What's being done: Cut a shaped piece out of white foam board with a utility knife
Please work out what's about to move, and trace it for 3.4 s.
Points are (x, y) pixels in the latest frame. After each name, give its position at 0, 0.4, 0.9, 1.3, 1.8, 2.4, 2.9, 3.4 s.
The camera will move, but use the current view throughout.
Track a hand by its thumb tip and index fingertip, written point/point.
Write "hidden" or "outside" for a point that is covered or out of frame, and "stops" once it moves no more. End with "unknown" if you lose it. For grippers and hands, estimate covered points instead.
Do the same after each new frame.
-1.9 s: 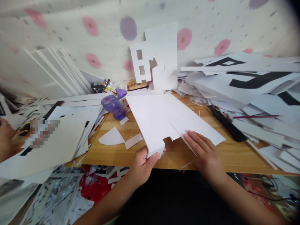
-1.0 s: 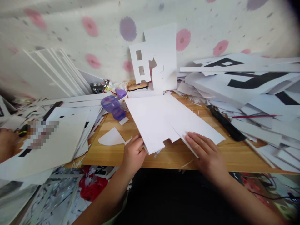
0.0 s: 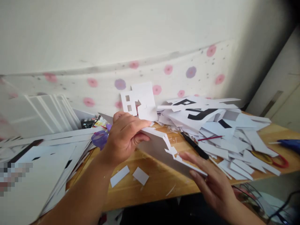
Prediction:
large notched white foam board: (162, 149) (142, 167) (142, 180) (144, 178) (143, 179) (141, 178) stops
black utility knife: (195, 146) (195, 146) (192, 143) (188, 141) (178, 156) (171, 153) (173, 154) (172, 150)
left hand: (149, 137)/(152, 128) (158, 122)/(155, 127) (152, 136)/(151, 133) (151, 143)/(152, 130) (148, 143)/(151, 130) stops
right hand: (192, 171)/(186, 154) (193, 169)/(181, 157) (197, 150)/(195, 143) (193, 149)/(191, 140) (185, 164)/(184, 165) (176, 156)/(177, 162) (179, 159)/(176, 160) (176, 153)/(175, 156)

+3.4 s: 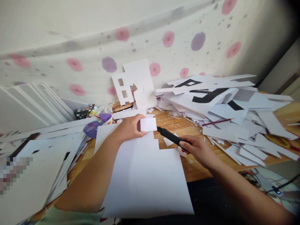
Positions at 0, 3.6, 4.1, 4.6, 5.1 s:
large notched white foam board: (141, 167) (162, 143) (167, 140) (172, 138) (168, 128)
black utility knife: (173, 139) (216, 129) (219, 136) (222, 144) (231, 134)
narrow white foam offcut: hidden hidden hidden (116, 160) (111, 156)
left hand: (145, 132)/(145, 118) (142, 164)/(146, 154) unknown
right hand: (178, 142)/(177, 145) (199, 144)/(201, 136) unknown

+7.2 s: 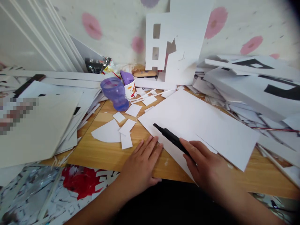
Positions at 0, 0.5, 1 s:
black utility knife: (176, 141) (168, 139) (165, 139)
right hand: (188, 154)/(180, 139) (186, 156)/(174, 140) (186, 158)/(170, 140)

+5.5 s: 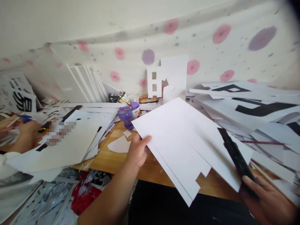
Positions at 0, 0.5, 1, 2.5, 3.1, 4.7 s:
large notched white foam board: (187, 144) (188, 138) (187, 151) (179, 139) stops
black utility knife: (237, 159) (246, 153) (251, 143) (226, 163) (201, 162) (205, 166)
left hand: (152, 135)/(150, 130) (150, 143)/(149, 136) (126, 141)/(136, 140) (163, 158)/(162, 161) (170, 184)/(182, 166) (171, 184)/(182, 165)
right hand: (240, 176)/(241, 175) (246, 170)/(247, 167) (257, 159)/(258, 152) (238, 180)/(233, 162) (224, 181)/(209, 164) (233, 182)/(210, 168)

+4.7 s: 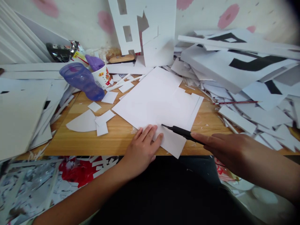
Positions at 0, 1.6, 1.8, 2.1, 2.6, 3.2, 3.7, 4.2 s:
black utility knife: (185, 134) (213, 150) (214, 151) (216, 152) (220, 158) (197, 137) (182, 127) (178, 128)
right hand: (212, 146)/(191, 136) (265, 171)/(227, 158) (267, 176)/(233, 160) (267, 177)/(233, 162) (254, 181)/(236, 164) (214, 150)/(204, 136) (198, 137)/(187, 126) (200, 138)/(184, 129)

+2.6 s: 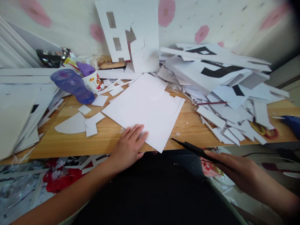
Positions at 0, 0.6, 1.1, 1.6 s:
black utility knife: (196, 150) (175, 132) (163, 124) (160, 125)
left hand: (140, 150)/(147, 133) (143, 155)/(146, 132) (137, 150)/(148, 133) (133, 147)/(147, 132)
right hand: (220, 166)/(206, 153) (189, 142)/(180, 131) (176, 132)/(167, 123) (178, 133)/(165, 126)

